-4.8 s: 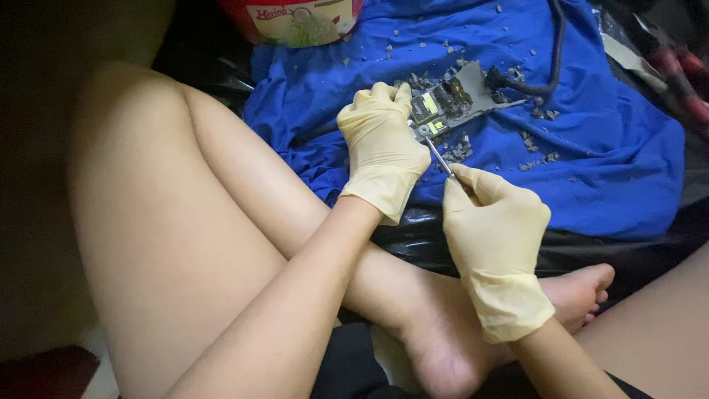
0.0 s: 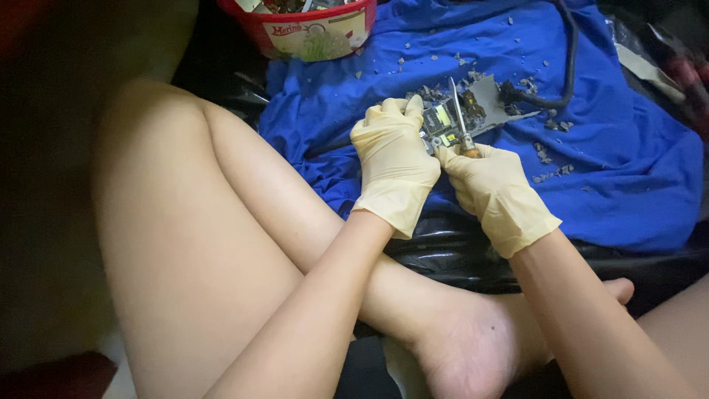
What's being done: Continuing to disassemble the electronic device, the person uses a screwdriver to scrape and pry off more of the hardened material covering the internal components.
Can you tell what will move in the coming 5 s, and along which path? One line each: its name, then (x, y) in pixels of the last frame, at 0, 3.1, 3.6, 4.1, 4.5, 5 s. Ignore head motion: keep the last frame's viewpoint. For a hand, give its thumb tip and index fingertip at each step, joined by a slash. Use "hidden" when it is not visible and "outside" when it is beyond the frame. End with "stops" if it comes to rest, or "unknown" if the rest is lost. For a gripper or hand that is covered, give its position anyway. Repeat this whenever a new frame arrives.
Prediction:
metal-shaft screwdriver: (465, 137) (504, 125) (561, 100) (479, 138) (470, 145) (479, 149)
right hand: (429, 148)/(447, 159) (463, 133)/(454, 139) (516, 109)/(485, 102) (445, 158)/(457, 174) (443, 148)/(436, 169) (445, 161)/(438, 165)

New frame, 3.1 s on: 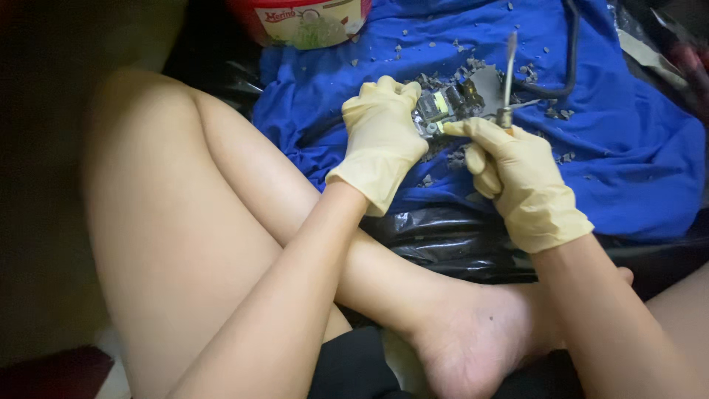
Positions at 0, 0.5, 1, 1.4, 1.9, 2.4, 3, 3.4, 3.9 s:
metal-shaft screwdriver: (505, 113) (566, 84) (479, 126) (470, 134) (480, 138) (485, 136) (508, 126) (507, 114) (514, 112)
right hand: (463, 122)/(454, 128) (519, 94)/(486, 88) (445, 148)/(458, 164) (443, 138)/(436, 160) (445, 151)/(438, 156) (451, 147)/(451, 157) (470, 137)/(468, 146) (468, 130)/(459, 133) (482, 126)/(470, 127)

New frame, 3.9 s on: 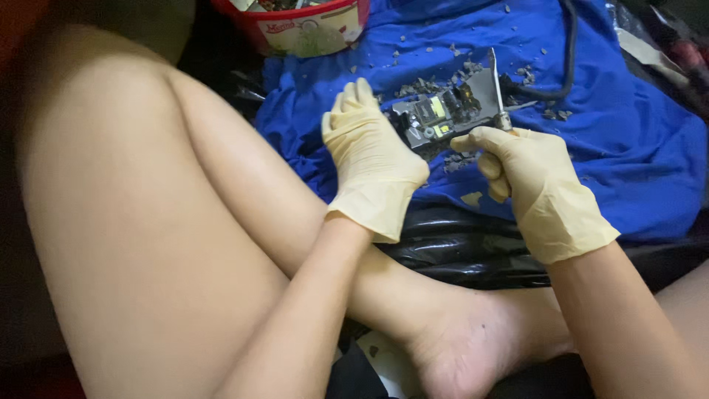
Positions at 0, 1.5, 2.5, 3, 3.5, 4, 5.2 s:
metal-shaft screwdriver: (504, 119) (462, 184) (460, 184) (461, 184) (463, 177) stops
left hand: (426, 153)/(414, 94) (414, 142)/(395, 110) (412, 139)/(398, 98) (412, 138)/(398, 100) (412, 138)/(398, 94) stops
right hand: (473, 133)/(462, 134) (460, 190)/(454, 174) (460, 194)/(455, 172) (461, 192)/(456, 173) (465, 190)/(459, 166) stops

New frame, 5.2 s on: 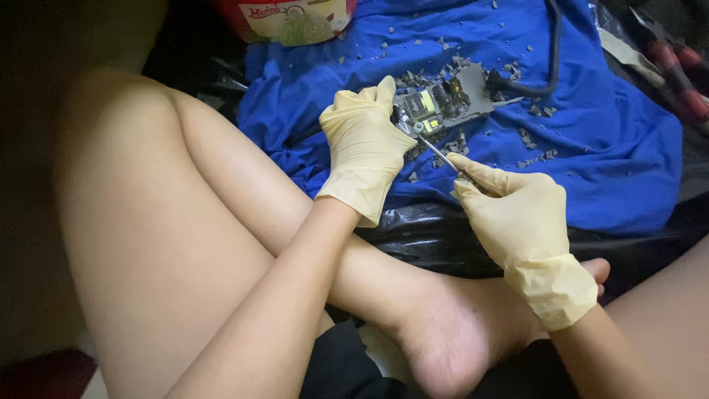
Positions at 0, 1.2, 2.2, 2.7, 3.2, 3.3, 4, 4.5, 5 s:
left hand: (402, 132)/(391, 83) (400, 130)/(390, 82) (402, 127)/(391, 82) (402, 129)/(392, 73) (397, 127)/(391, 65) (397, 127)/(392, 63) (407, 133)/(408, 60) (411, 143)/(415, 77) (409, 139)/(414, 82)

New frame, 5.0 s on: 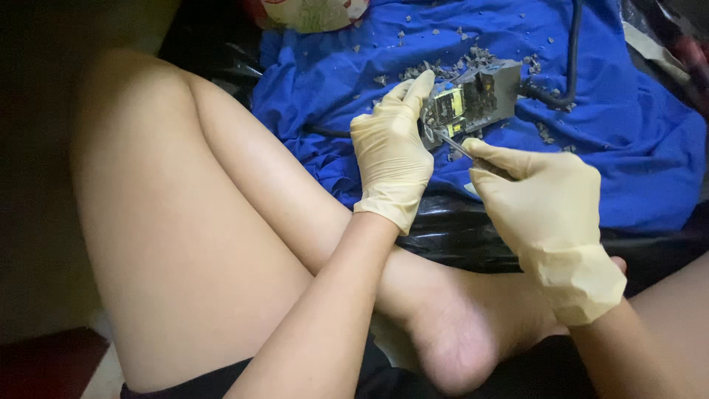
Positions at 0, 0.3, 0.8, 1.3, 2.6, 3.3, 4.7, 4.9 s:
metal-shaft screwdriver: (474, 160) (482, 167) (464, 164) (464, 170) (464, 176) (473, 169) (489, 180) (486, 177)
gray potted electronic device: (468, 101) (470, 103) (471, 107) (475, 107) (477, 105) (479, 105) stops
left hand: (423, 130)/(431, 72) (416, 138)/(434, 79) (433, 141)/(438, 77) (431, 137)/(444, 77) (431, 134)/(448, 76) (431, 146)/(442, 80) (430, 150)/(439, 82) (431, 153)/(440, 82)
right hand: (479, 169)/(469, 147) (488, 181)/(482, 157) (468, 163)/(448, 164) (475, 165)/(453, 174) (467, 188)/(469, 166) (480, 177)/(473, 170) (494, 177)/(477, 174) (490, 174)/(472, 162)

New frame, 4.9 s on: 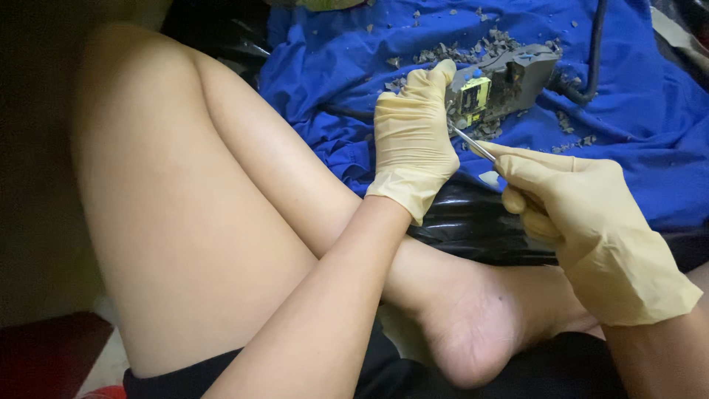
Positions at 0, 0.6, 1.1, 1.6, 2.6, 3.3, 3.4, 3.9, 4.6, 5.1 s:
metal-shaft screwdriver: (495, 162) (487, 157) (487, 156) (485, 152) (490, 156) (485, 155) (483, 154) (479, 149) (484, 151) (489, 153)

